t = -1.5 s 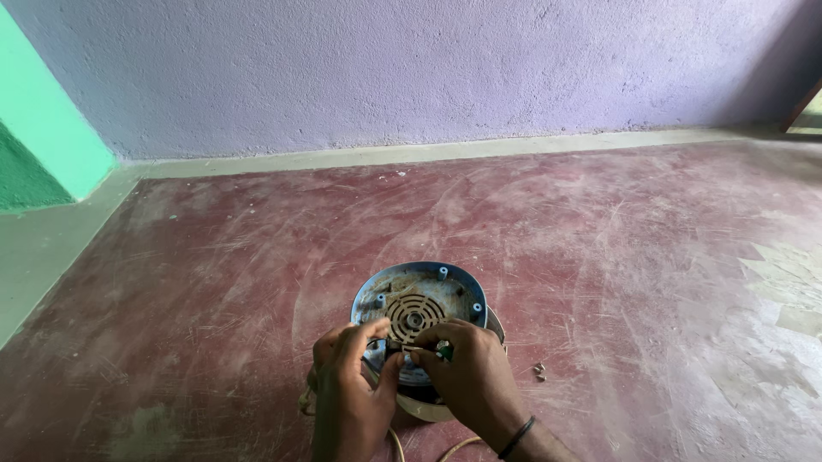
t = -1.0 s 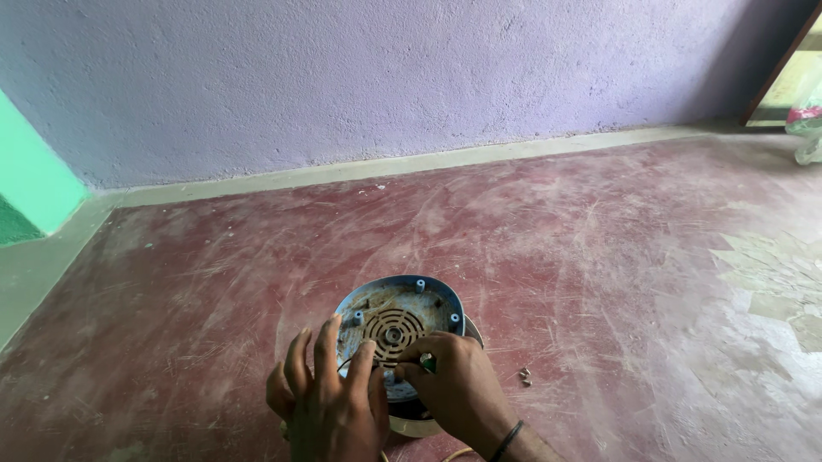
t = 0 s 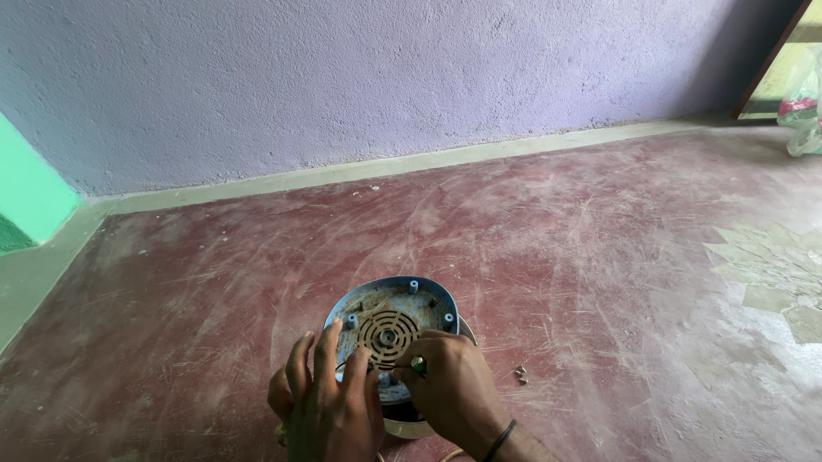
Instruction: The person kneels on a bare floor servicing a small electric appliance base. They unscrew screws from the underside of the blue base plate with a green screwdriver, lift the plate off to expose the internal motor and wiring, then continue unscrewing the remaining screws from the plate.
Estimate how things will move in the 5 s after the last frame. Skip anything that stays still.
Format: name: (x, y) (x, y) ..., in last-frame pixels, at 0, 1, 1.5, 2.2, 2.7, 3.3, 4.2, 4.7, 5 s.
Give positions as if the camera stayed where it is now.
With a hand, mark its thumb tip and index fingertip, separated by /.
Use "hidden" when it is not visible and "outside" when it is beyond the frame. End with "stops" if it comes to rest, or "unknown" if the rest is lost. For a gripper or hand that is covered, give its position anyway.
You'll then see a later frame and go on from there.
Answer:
left hand: (372, 376)/(362, 346) (374, 381)/(358, 345) (369, 379)/(360, 353) (355, 367)/(358, 344) (371, 378)/(365, 347) (373, 371)/(370, 346) stops
right hand: (398, 372)/(401, 363) (398, 371)/(402, 362) (397, 372)/(403, 362) (393, 365)/(398, 353) (393, 359)/(396, 355) (395, 360)/(400, 354) (404, 359)/(401, 343) (398, 357)/(390, 348) (399, 347)/(401, 339)

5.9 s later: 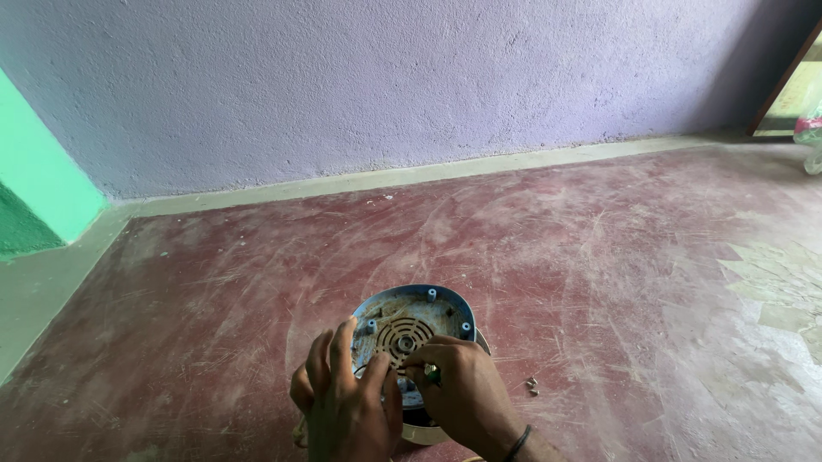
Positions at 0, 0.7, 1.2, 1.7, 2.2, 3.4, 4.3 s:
green screwdriver: (433, 375) (436, 372) (431, 375) (425, 378) (429, 373) (439, 361) (456, 358)
left hand: (391, 375)/(382, 359) (392, 378)/(382, 357) (390, 377)/(388, 357) (384, 377)/(387, 358) (372, 382)/(387, 355) (399, 377)/(392, 350) (405, 380)/(398, 360)
right hand: (412, 371)/(408, 362) (409, 375)/(407, 360) (402, 375)/(401, 359) (408, 377)/(396, 357) (407, 362)/(409, 353) (415, 357)/(418, 347) (423, 357)/(429, 349)

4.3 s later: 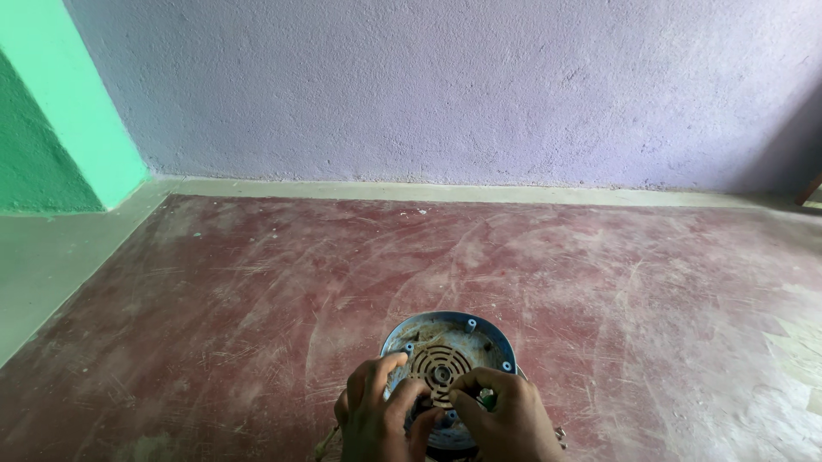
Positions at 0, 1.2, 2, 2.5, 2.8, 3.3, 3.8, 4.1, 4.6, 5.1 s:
green screwdriver: (487, 399) hidden (497, 378) (539, 400) (535, 400) (524, 400) (509, 344) (486, 402) (537, 395) (528, 393)
beige power cord with wire ends: (325, 444) (324, 446) (327, 444) (339, 436) (345, 429) stops
left hand: (431, 414)/(426, 390) (425, 417)/(429, 392) (437, 421)/(431, 394) (447, 420)/(437, 384) (449, 419)/(443, 383) (452, 416)/(443, 386) (449, 409)/(445, 381) (451, 418)/(444, 382) stops
right hand: (453, 392)/(458, 384) (440, 419)/(437, 396) (468, 386)/(474, 404) (453, 387)/(464, 409) (453, 389)/(464, 403) (455, 392)/(462, 395) (470, 418)/(474, 411) (466, 408)/(460, 394) (456, 391)/(464, 412) (457, 393)/(460, 402)

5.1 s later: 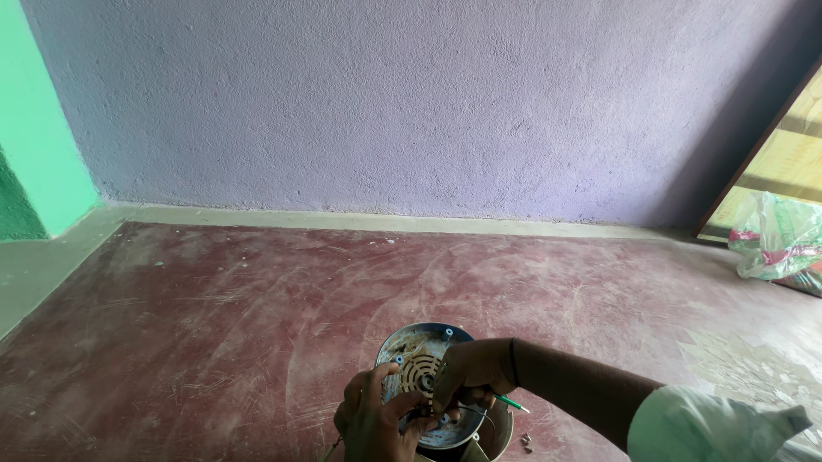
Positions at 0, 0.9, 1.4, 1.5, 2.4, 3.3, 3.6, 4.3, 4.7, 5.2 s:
green screwdriver: (502, 399) (478, 359) (464, 384) (456, 378) (501, 402) (488, 361) (488, 360) (497, 387) (503, 401) (443, 383)
right hand: (440, 405)/(443, 414) (447, 435)/(442, 425) (444, 391)/(431, 390) (441, 398)/(434, 399) (436, 409)/(441, 415) (438, 429)/(437, 417) (445, 432)/(440, 423) (440, 400)/(438, 407) (437, 404)/(443, 416) (434, 419)/(443, 411)

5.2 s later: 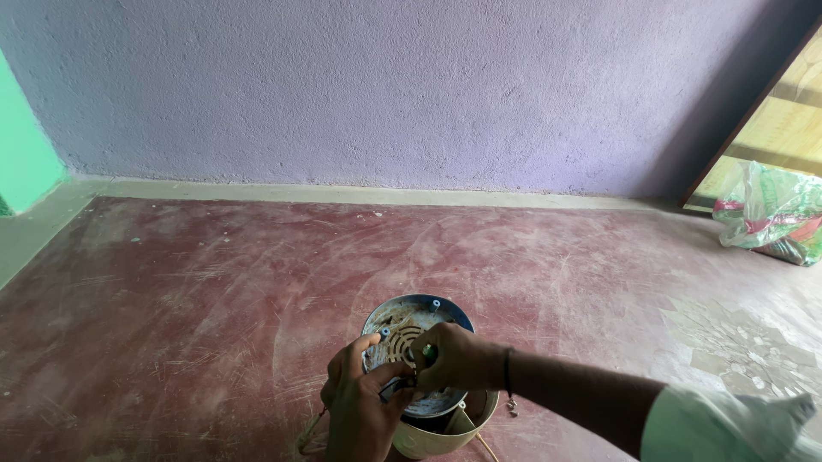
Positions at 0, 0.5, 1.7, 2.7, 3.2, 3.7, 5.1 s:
blue base plate: (412, 352) (415, 349) (401, 356) (426, 337) (419, 329) (435, 350) (463, 313)
green screwdriver: (430, 352) (468, 331) (490, 347) (528, 329) (512, 369) (511, 397) (522, 383)
beige power cord with wire ends: (313, 429) (314, 426) (342, 393) (348, 389) (347, 396) hidden (344, 354)
left hand: (416, 395)/(409, 365) (417, 398)/(410, 368) (337, 360)/(332, 375) (342, 371)/(342, 346) (338, 368)/(338, 348) (349, 372)/(358, 348) (348, 376)/(341, 354)
right hand: (421, 387)/(430, 378) (433, 399)/(430, 391) (467, 343)/(465, 351) (490, 319)/(487, 302) (506, 306)/(475, 320) (491, 329)/(493, 350) (527, 321)/(506, 305)

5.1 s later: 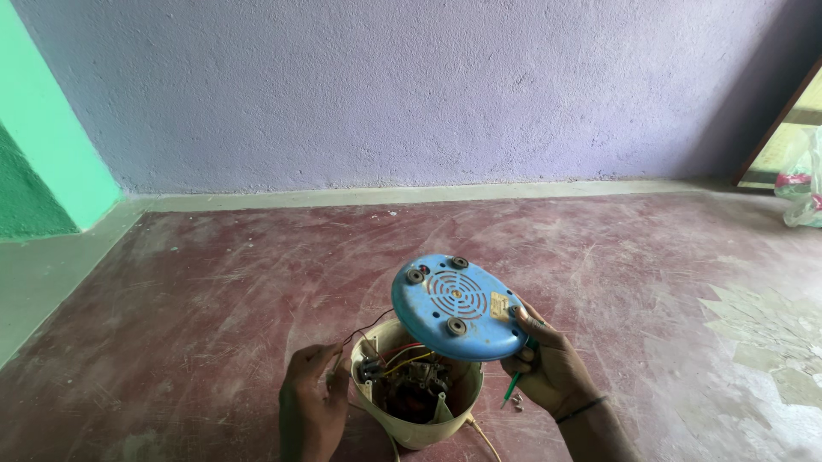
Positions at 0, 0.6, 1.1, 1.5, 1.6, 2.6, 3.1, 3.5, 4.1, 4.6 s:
blue base plate: (459, 305) (448, 350) (444, 353) (436, 353) (438, 353) (490, 312) (498, 309) (499, 309) (490, 308) (471, 312)
green screwdriver: (518, 375) (522, 384) (522, 388) (517, 378) (518, 381) (552, 368) (556, 368) (558, 368) (543, 375) (534, 374)
beige power cord with wire ends: (342, 346) (347, 363) (348, 365) (358, 356) (358, 356) (340, 363) (347, 355) (352, 371) (344, 355) (384, 390)
left hand: (345, 367)/(339, 346) (342, 366)/(347, 346) (346, 363)/(348, 350) (358, 357)/(359, 349) (358, 357)/(359, 350) (340, 366)/(341, 357) (345, 365)/(349, 352) (352, 379)/(357, 361) (345, 366)/(347, 348) (387, 409)/(385, 408)
right hand: (522, 312)/(503, 296) (501, 333)/(486, 321) (486, 346)/(481, 340) (484, 341)/(481, 326) (489, 342)/(481, 335) (545, 312)/(538, 323) (552, 310)/(550, 324) (553, 310)/(555, 325) (543, 315)/(539, 327) (529, 311)/(532, 328)

